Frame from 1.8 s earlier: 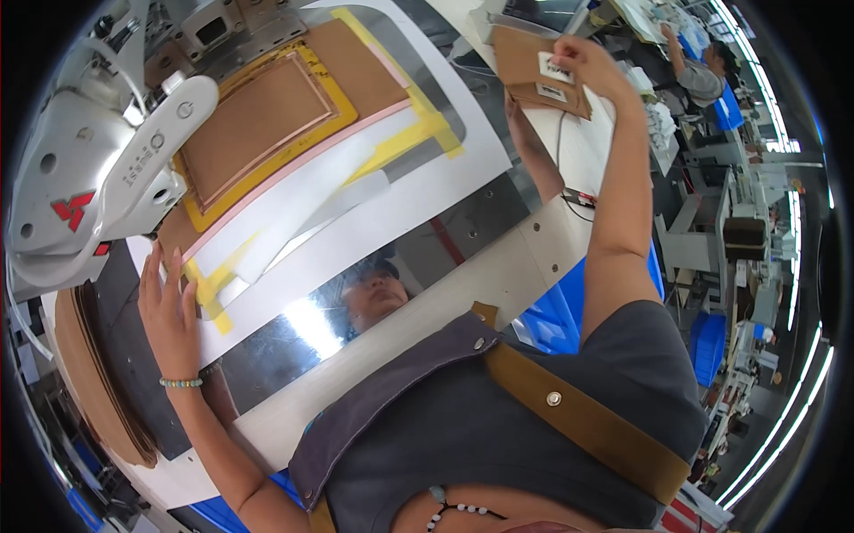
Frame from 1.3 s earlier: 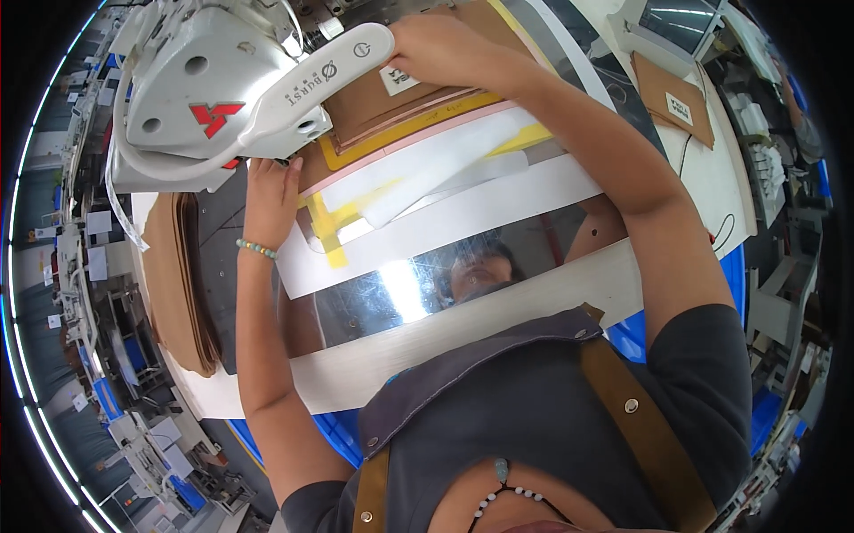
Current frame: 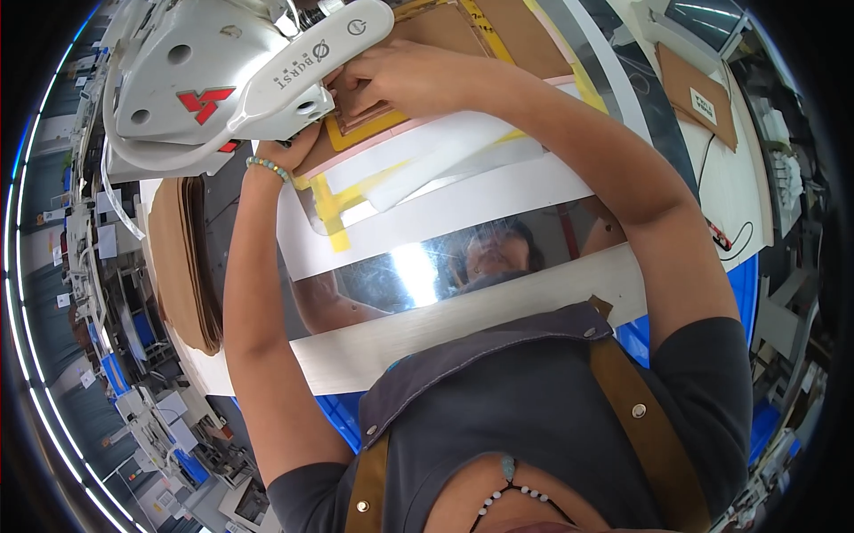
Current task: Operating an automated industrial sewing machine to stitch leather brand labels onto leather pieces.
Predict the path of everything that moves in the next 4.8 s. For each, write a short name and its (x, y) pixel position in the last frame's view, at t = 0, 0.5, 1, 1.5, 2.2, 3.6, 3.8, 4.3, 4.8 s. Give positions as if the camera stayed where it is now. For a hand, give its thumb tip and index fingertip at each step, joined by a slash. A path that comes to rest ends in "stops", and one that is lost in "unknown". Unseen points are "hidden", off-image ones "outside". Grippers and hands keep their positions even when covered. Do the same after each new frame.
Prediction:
small brown pocket piece with white brand label: (374, 96) (378, 93) (384, 87) (394, 98) (429, 131) (437, 127) (436, 126) (431, 128) (406, 136)
left hand: (324, 101)/(330, 81) (314, 93)/(317, 65) (305, 99)/(309, 73) (302, 127)/(302, 104) (289, 175)/(296, 157) (400, 163)/(402, 122) (402, 160)/(402, 121) (399, 160)/(397, 121) (386, 161)/(379, 128)
right hand: (380, 100)/(356, 112) (373, 107)/(350, 114) (373, 109)/(355, 114) (374, 84)/(352, 89) (388, 121)/(373, 124) (509, 99)/(462, 76) (502, 95)/(456, 73) (494, 98)/(455, 75) (455, 109)/(419, 85)

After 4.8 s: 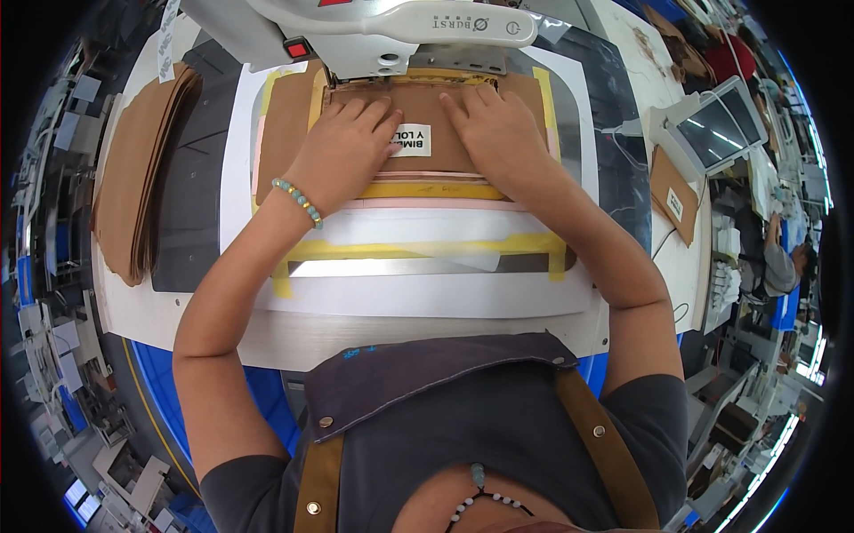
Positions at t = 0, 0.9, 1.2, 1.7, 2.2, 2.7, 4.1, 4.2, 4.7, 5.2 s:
small brown pocket piece with white brand label: (414, 133) (323, 131) (316, 135) (310, 132) (311, 129) (313, 117) (314, 79) (314, 79) (314, 79) (420, 67)
large brown fabric panel: (407, 127) (407, 127) (407, 127) (407, 127) (407, 127) (407, 127) (407, 127) (407, 127) (407, 127) (418, 80)
thin white backing sheet: (416, 240) (416, 240) (416, 240) (416, 240) (416, 240) (416, 240) (416, 240) (416, 240) (416, 240) (398, 158)
left hand: (385, 148)/(393, 116) (369, 140)/(379, 113) (340, 144)/(357, 115) (329, 186)/(356, 156) (333, 187)/(357, 154) (337, 184)/(365, 150) (235, 97)/(243, 82) (221, 97)/(224, 83) (224, 106)/(225, 82) (298, 84)/(287, 81)
right hand: (467, 128)/(447, 95) (407, 138)/(393, 106) (429, 152)/(418, 124) (408, 143)/(376, 120) (412, 160)/(380, 144) (413, 169)/(384, 149) outside outside (463, 308)/(436, 282) (433, 170)/(432, 149)

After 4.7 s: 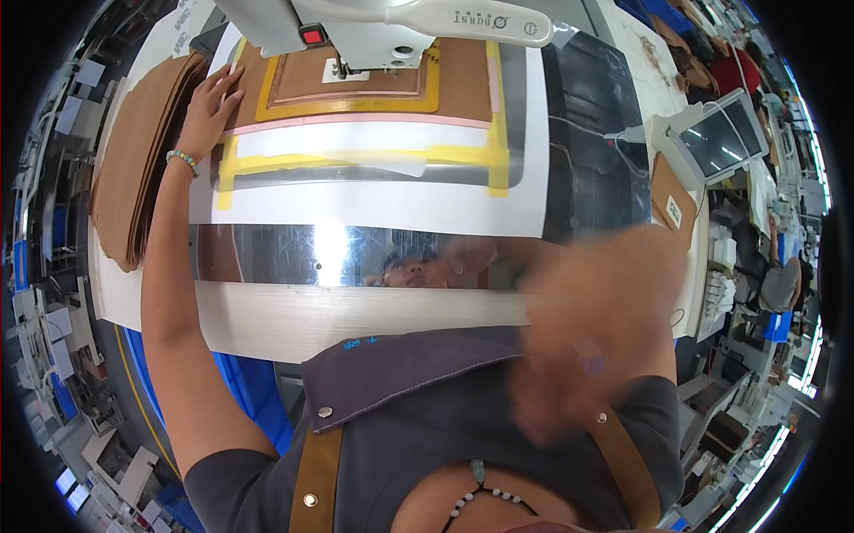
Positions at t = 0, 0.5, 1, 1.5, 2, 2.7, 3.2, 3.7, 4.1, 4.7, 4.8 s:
small brown pocket piece with white brand label: (347, 68) (440, 65) (457, 64) (202, 148) (207, 369) (213, 372) (217, 379) (216, 385) hidden hidden hidden
large brown fabric panel: (355, 75) (437, 78) (455, 75) (209, 144) (194, 355) (205, 359) (214, 371) (214, 383) hidden hidden hidden
thin white backing sheet: (355, 151) (416, 153) (420, 149) (420, 132) (429, 130) (460, 114) (507, 79) (522, 75) (451, 71) (427, 75) (421, 74)
left hand: (236, 92)/(238, 68) (314, 75)/(303, 71) (335, 74)/(332, 63) (128, 185)/(118, 189) (199, 417)/(187, 418) (206, 371)/(195, 376) (205, 407)/(197, 416) (194, 387)/(197, 397) (222, 188)/(226, 158) (390, 153)/(373, 108) (392, 153)/(372, 108)
right hand: (483, 297)/(459, 270) (449, 165)/(449, 146) (453, 151)/(455, 137) (458, 140)/(461, 128) (467, 128)/(470, 124) (492, 117)/(487, 111) (555, 90)/(544, 83) (563, 83)/(554, 77) (469, 63)/(466, 59) (440, 89)/(430, 93) (439, 90)/(429, 94)

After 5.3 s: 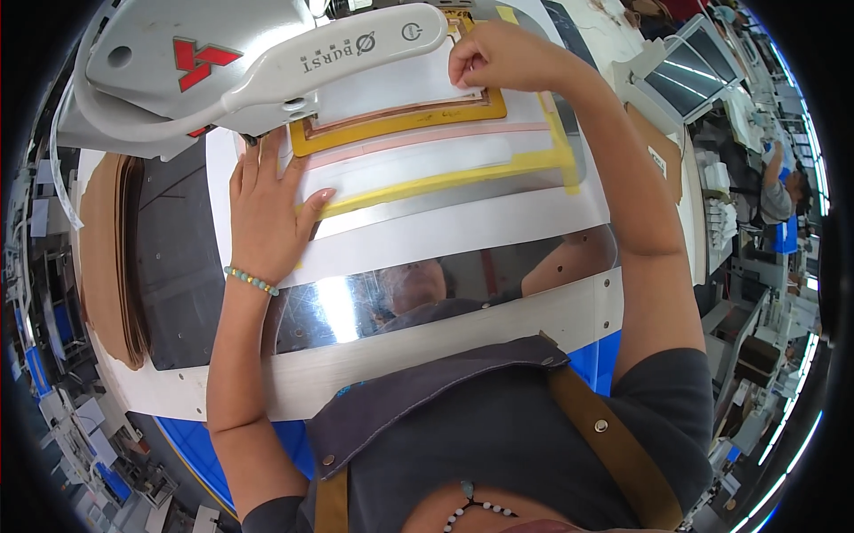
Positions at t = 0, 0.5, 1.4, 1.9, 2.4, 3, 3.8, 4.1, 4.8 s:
large brown fabric panel: hidden hidden hidden (103, 273) (100, 261) (184, 220) (220, 183) (345, 112) (397, 85)
thin white backing sheet: (394, 85) (388, 84) (374, 88) (395, 84) (395, 84) (395, 84) (395, 84) hidden hidden
left hand: (325, 188)/(300, 153) (318, 184)/(296, 149) (330, 180)/(307, 143) (122, 209)/(118, 201) (104, 214)/(105, 213) (228, 247)/(228, 233) (174, 296)/(170, 276) (230, 198)/(236, 168) (270, 207)/(272, 159)
right hand: (464, 82)/(463, 82) (475, 88)/(472, 94) (386, 99)/(337, 114) (501, 78)/(472, 68) (497, 84)/(473, 78) (362, 216)/(339, 210) (341, 178)/(344, 180) (491, 140)/(491, 139) (520, 167)/(530, 118)

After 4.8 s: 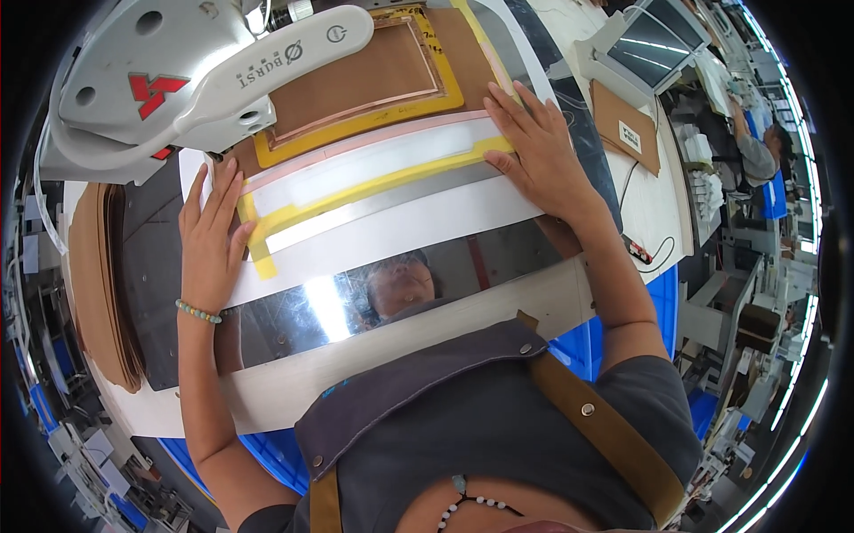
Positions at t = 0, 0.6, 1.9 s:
right hand: (485, 154)/(491, 104) (492, 143)/(487, 100) (534, 116)/(537, 83)

